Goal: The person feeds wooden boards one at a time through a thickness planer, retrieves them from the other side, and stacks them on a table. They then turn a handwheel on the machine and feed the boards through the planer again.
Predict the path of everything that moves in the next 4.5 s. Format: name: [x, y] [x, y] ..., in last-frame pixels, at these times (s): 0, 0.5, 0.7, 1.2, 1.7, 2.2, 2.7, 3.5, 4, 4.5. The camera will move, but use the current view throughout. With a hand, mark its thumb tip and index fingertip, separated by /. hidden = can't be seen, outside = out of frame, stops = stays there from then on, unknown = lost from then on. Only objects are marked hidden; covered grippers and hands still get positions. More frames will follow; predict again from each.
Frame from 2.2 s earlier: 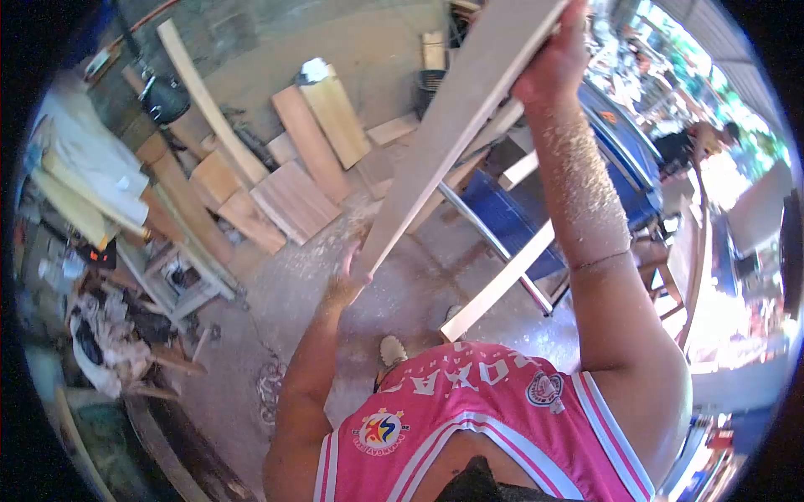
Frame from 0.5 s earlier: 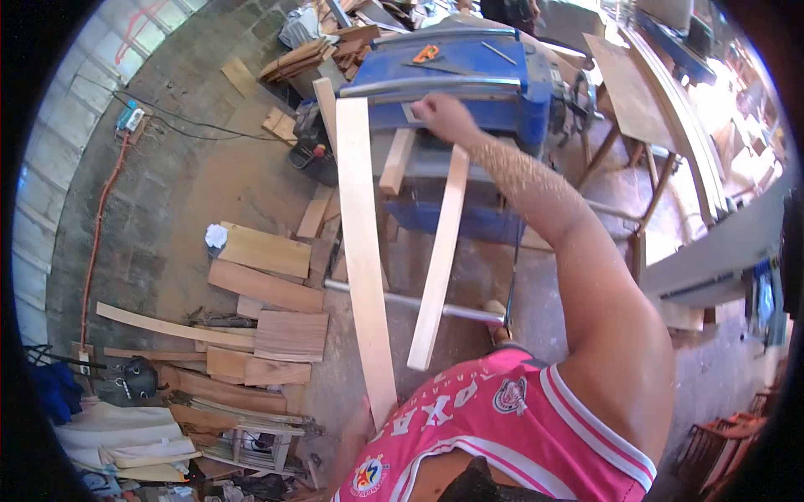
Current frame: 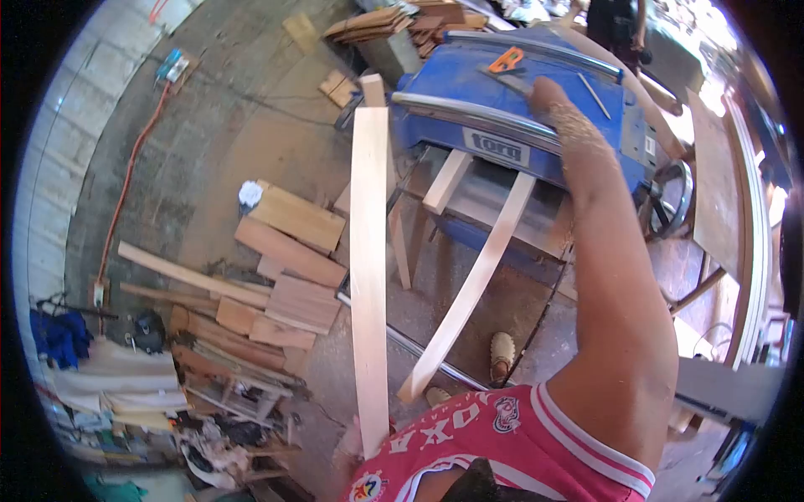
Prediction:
long pale wooden board: [369, 270] [371, 256] [372, 254] [368, 263] [381, 283] [428, 274] [437, 298] [447, 298] [459, 307] [474, 296]
long pale wooden board: [392, 207] [392, 207] [392, 207] [392, 207] [392, 207] [392, 207] [392, 207] [392, 207] [387, 168] [314, 212]
orange combination square: [507, 65] [405, 153] [399, 151] [487, 51] [549, 77] stops
left hand: [340, 412]/[385, 419] [352, 410]/[395, 412] [355, 412]/[398, 412] [360, 410]/[381, 410] [371, 398]/[366, 393] [363, 395]/[372, 389] [363, 396]/[364, 393] [360, 407]/[363, 407] [373, 400]/[373, 399] [378, 387]/[381, 388]
right hand: [526, 95]/[535, 90] [498, 189]/[492, 168] [493, 193]/[487, 171] [531, 104]/[536, 96] [485, 123]/[492, 104] [393, 278]/[353, 294] [408, 286]/[410, 290] [440, 255]/[459, 263] [365, 114]/[396, 95] [274, 208]/[285, 193]

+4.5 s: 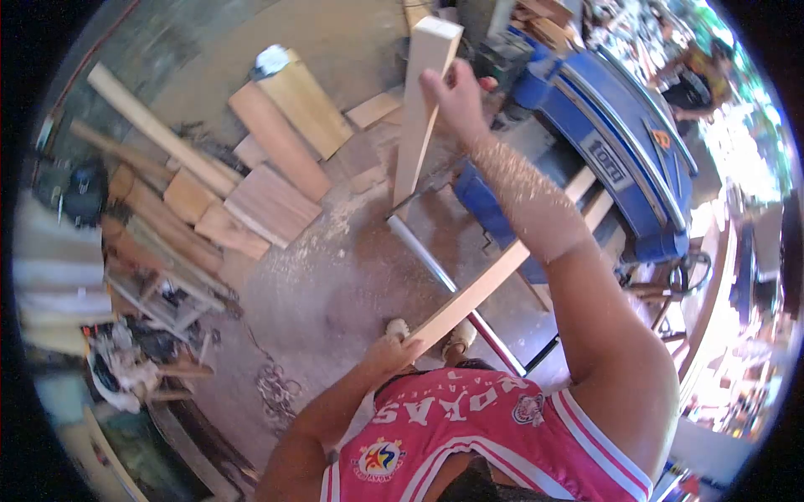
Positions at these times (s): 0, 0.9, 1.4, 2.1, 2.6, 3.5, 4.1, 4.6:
long pale wooden board: [500, 270] [481, 261] [481, 261] [481, 261] [481, 261] [505, 249] [538, 236] [538, 236]
long pale wooden board: [421, 110] [447, 208] [423, 242] [443, 240] [456, 236] [464, 232] [479, 203] [476, 211]
left hand: [419, 345]/[408, 344] [321, 360]/[319, 332] [344, 331]/[336, 327] [360, 331]/[350, 322] [361, 336]/[354, 338] [395, 321]/[377, 327] [419, 362]/[433, 311] unknown
right hand: [424, 77]/[440, 70] [695, 96]/[626, 55] [477, 209]/[471, 219] [500, 217]/[487, 233] [500, 210]/[528, 215] [490, 260]/[515, 241] [544, 321]/[566, 306] [543, 326]/[556, 311]

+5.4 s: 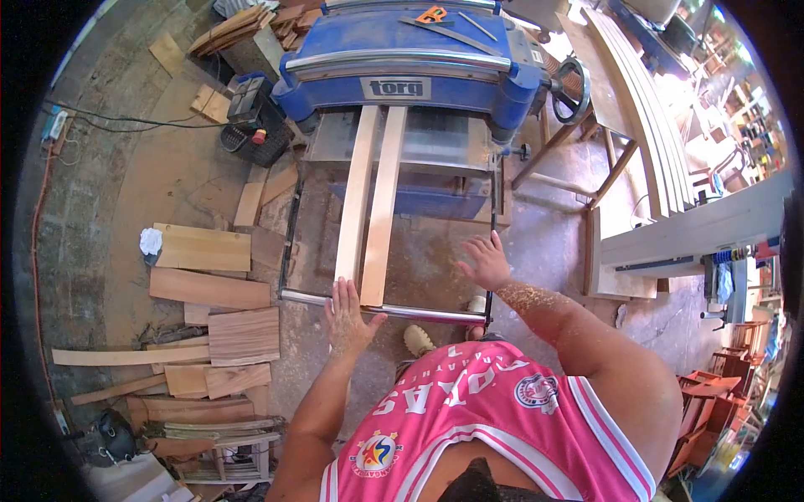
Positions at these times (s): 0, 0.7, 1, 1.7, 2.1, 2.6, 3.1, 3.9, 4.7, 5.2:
long pale wooden board: [383, 205] [383, 205] [393, 185] [397, 168] [398, 160] [401, 147] [414, 135] [384, 105] stops
long pale wooden board: [350, 238] [346, 224] [354, 222] [353, 211] [355, 205] [357, 197] [358, 189] [358, 180] [356, 179] [359, 168]
left hand: [385, 316]/[347, 281] [378, 285]/[346, 252] [381, 273]/[354, 243] [383, 245]/[356, 218] unknown

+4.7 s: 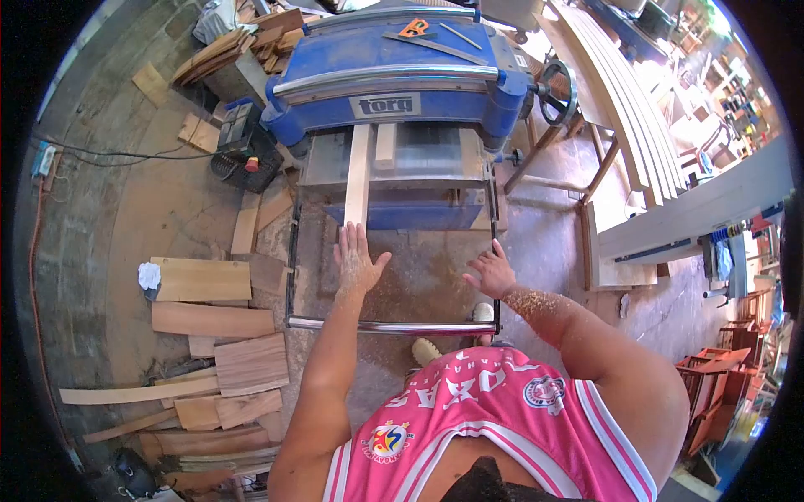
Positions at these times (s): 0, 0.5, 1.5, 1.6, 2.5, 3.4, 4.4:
long pale wooden board: [356, 201] [357, 189] [359, 163] hidden hidden [371, 133] [371, 133]
left hand: [387, 255]/[357, 224] [389, 238]/[358, 207] [389, 202]/[360, 175] unknown
right hand: [466, 276]/[472, 264] [466, 276]/[472, 264] [466, 276]/[472, 263] [467, 276]/[473, 263] [465, 277]/[473, 263] [554, 163]/[561, 144] [554, 114]/[551, 102]

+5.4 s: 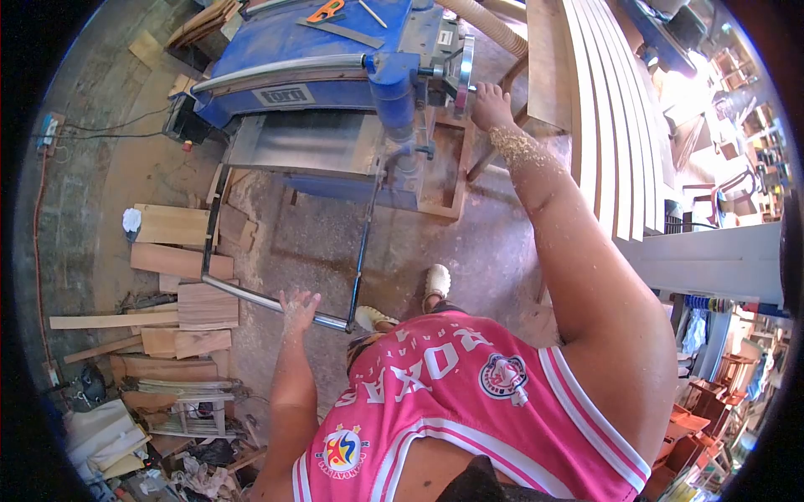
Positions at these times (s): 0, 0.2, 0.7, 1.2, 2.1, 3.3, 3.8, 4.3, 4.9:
long pale wooden board: hidden hidden hidden hidden hidden hidden hidden outside [548, 33]
left hand: [319, 297]/[306, 294] [319, 297]/[308, 294] [319, 298]/[309, 294] [317, 297]/[309, 293] [317, 296]/[309, 293] [315, 298]/[310, 294] [316, 298]/[311, 295] [317, 298]/[310, 293] [360, 283]/[350, 264]
right hand: [480, 106]/[478, 86] [480, 107]/[478, 87] [479, 108]/[481, 90] [479, 107]/[480, 92] [479, 108]/[480, 91] [491, 55]/[498, 51] [487, 51]/[492, 47] [544, 50]/[561, 43] [544, 94]/[555, 86]

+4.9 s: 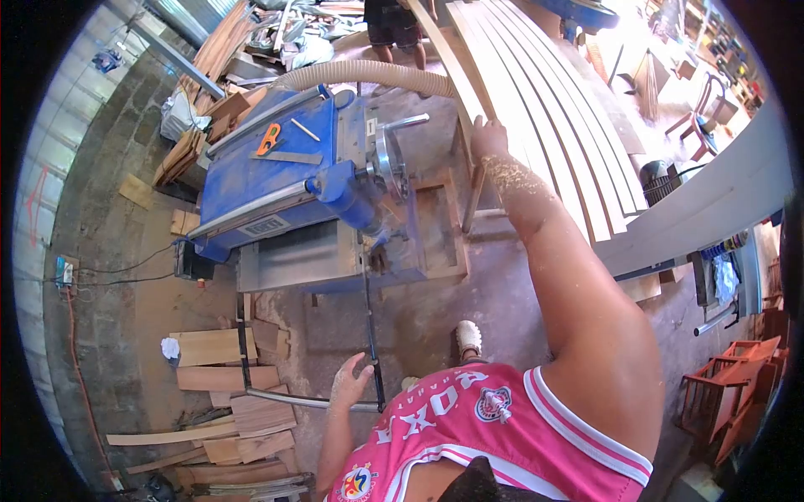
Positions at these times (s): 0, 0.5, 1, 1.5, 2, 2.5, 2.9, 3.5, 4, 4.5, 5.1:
long pale wooden board: [457, 73] [483, 144] [498, 296] [514, 387] [420, 431] [340, 423] [334, 423] [337, 450] [334, 457] [324, 443] [317, 410]
left hand: [371, 369]/[361, 356] [405, 326]/[405, 308] [496, 248]/[501, 249] [513, 442]/[514, 421] [391, 491]/[436, 469] [316, 411]/[352, 416] [340, 440]/[348, 435] [342, 456]/[347, 447] [338, 468]/[340, 454] [345, 466]/[324, 450] [338, 454]/[319, 437]
right hand: [475, 138]/[484, 124] [493, 206]/[500, 179] [484, 455]/[503, 437] outside outside outside outside outside [349, 499]/[363, 493] [363, 489]/[372, 483] [521, 308]/[548, 297]

